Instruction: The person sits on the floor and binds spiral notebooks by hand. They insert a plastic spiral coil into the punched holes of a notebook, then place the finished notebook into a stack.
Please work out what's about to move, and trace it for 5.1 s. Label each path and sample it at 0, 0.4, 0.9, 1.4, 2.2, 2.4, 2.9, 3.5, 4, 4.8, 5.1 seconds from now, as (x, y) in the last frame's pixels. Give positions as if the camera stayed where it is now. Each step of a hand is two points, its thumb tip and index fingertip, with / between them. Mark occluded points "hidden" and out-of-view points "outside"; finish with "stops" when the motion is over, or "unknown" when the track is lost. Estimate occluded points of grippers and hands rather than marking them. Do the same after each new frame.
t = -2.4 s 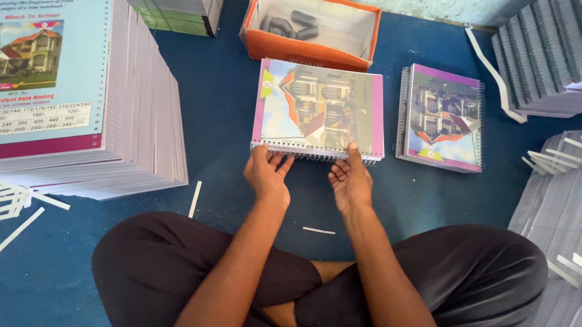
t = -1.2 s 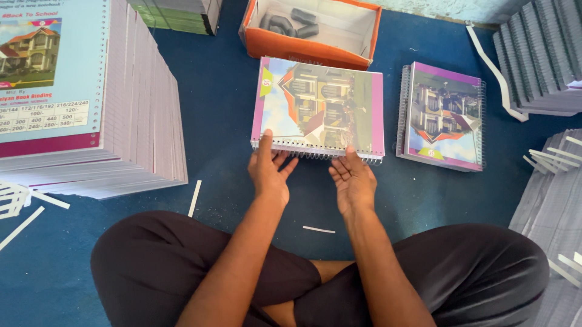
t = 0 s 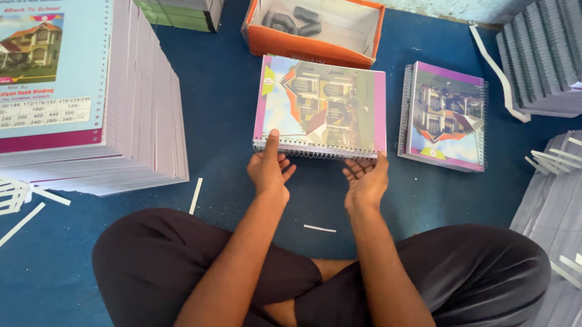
left hand: (275, 133)/(276, 150) (267, 133)/(276, 144) (261, 142)/(264, 139) (261, 135)/(271, 147) (255, 133)/(271, 147) (270, 140)/(276, 136) (271, 142)/(278, 139) (269, 141)/(273, 139) (279, 136)/(279, 145) (291, 137)/(288, 145) (288, 136)/(291, 142)

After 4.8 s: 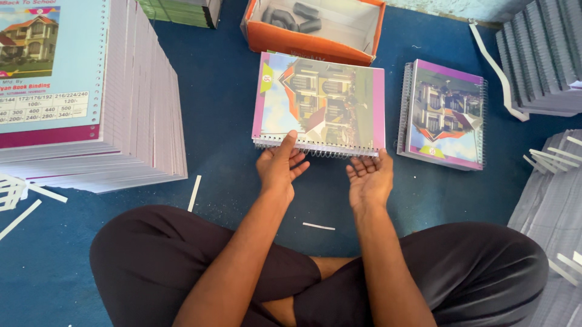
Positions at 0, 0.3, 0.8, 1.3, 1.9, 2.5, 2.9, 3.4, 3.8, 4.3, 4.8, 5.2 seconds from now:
spiral notebook with purple house-picture cover: (319, 103) (321, 103) (322, 102) (320, 102) (321, 104) (325, 104) (329, 101) (340, 143) (332, 145) (328, 150) (326, 147) (321, 144)
left hand: (293, 134)/(290, 143) (290, 134)/(293, 139) (296, 134)/(292, 145) (300, 137)/(296, 145) (281, 132)/(287, 139) (256, 125)/(247, 112) (271, 122)/(265, 94) (263, 118)/(256, 97) (266, 130)/(262, 115) (278, 146)/(270, 122) (275, 136)/(266, 121) (275, 141)/(262, 121)
right hand: (385, 149)/(369, 151) (386, 150)/(369, 153) (380, 148)/(368, 150) (383, 144)/(363, 151) (381, 140)/(363, 155) (402, 134)/(399, 126) (397, 132)/(405, 111) (421, 135)/(430, 116) (399, 143)/(407, 127) (377, 157)/(384, 137) (368, 148)/(373, 136) (364, 149)/(367, 138)

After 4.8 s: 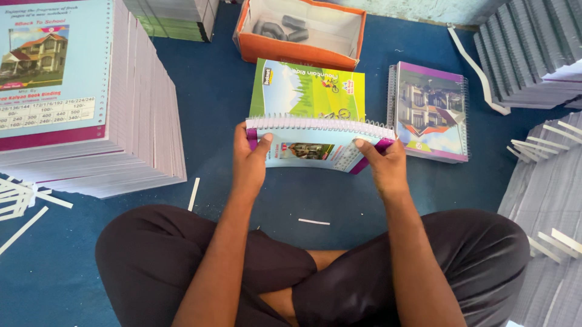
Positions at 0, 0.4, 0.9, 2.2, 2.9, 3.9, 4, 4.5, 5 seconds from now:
spiral notebook with purple house-picture cover: (318, 144) (314, 142) (313, 142) (306, 138) stops
left hand: (269, 135)/(261, 122) (270, 140)/(257, 122) (265, 140)/(245, 110) (386, 131)/(384, 121) (382, 136)/(385, 127) (382, 131)/(382, 124) (382, 131)/(382, 124) (385, 130)/(387, 120) (380, 141)/(385, 132)
right hand: (357, 142)/(362, 132) (354, 145)/(356, 135) (360, 138)/(362, 128) (400, 131)/(387, 126) (392, 134)/(389, 138) (390, 132)/(383, 127) (390, 134)/(384, 131) (390, 132)/(384, 131) (399, 131)/(390, 124)

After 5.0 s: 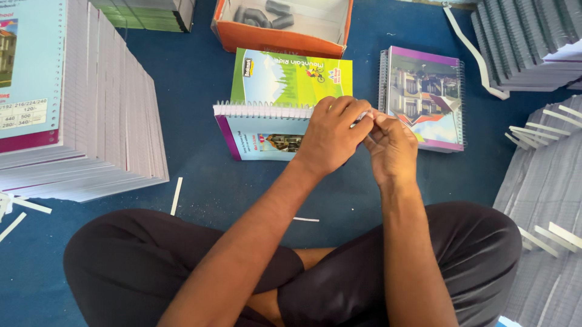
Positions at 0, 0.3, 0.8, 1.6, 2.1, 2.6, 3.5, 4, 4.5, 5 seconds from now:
spiral notebook with purple house-picture cover: (287, 133) (288, 138) (288, 132) (289, 132) (297, 134) (318, 137) (330, 130) (321, 160) (284, 149) (289, 143)
left hand: (362, 130)/(367, 121) (366, 129)/(371, 114) (366, 121)/(366, 114) (353, 128)/(362, 101) (292, 122)/(296, 117) (312, 112)/(309, 101) (323, 116)/(354, 90) (310, 155)/(319, 137) (293, 147)/(286, 132) (302, 143)/(296, 129)
right hand: (384, 119)/(375, 111) (386, 115)/(379, 112) (382, 116)/(379, 115) (353, 134)/(364, 104) (347, 130)/(355, 114) (384, 117)/(412, 113) (338, 129)/(322, 138) (327, 148)/(304, 141) (394, 118)/(355, 116) (385, 119)/(353, 113)

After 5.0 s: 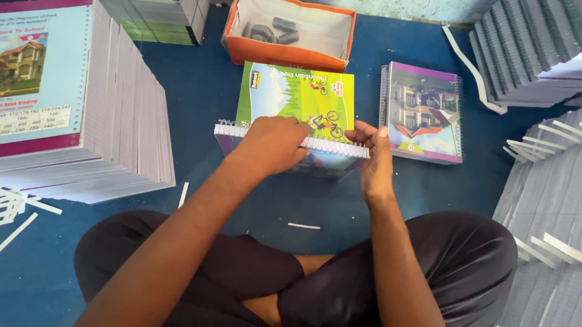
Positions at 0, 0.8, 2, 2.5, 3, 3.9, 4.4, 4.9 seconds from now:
left hand: (306, 152)/(300, 139) (357, 145)/(362, 128) (355, 137)/(357, 128) (354, 141)/(358, 128) (355, 138)/(355, 135) (355, 136)/(367, 134) (359, 142)/(368, 128) (360, 147)/(356, 134)
right hand: (386, 130)/(355, 124) (364, 144)/(374, 133) (367, 138)/(361, 132) (365, 141)/(361, 138) (368, 138)/(362, 131) (375, 134)/(366, 128) (376, 134)/(371, 131) (371, 135)/(367, 134)

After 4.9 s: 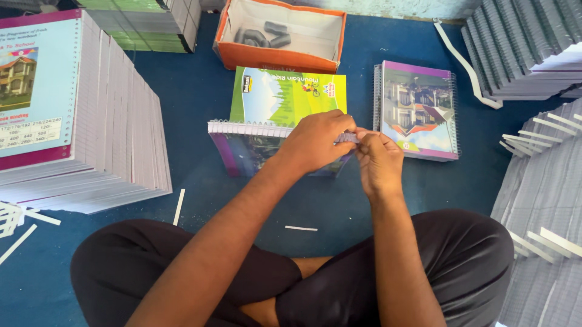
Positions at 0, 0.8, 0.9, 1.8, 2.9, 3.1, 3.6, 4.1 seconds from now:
spiral notebook with purple house-picture cover: (281, 147) (283, 145) (287, 149) (298, 146) (294, 144) (294, 149) (320, 143) (446, 54)
left hand: (352, 146)/(348, 132) (314, 156)/(308, 117) (287, 152)/(278, 107) (250, 144)/(237, 124) (303, 144)/(306, 113) (302, 148)/(306, 130) (329, 131)/(331, 111) (436, 12)/(424, 10)
right hand: (364, 133)/(360, 132) (342, 152)/(354, 119) (339, 152)/(345, 127) (339, 146)/(349, 130) (331, 153)/(335, 138) (333, 156)/(342, 140) (380, 133)/(412, 121) (503, 67)/(461, 53)

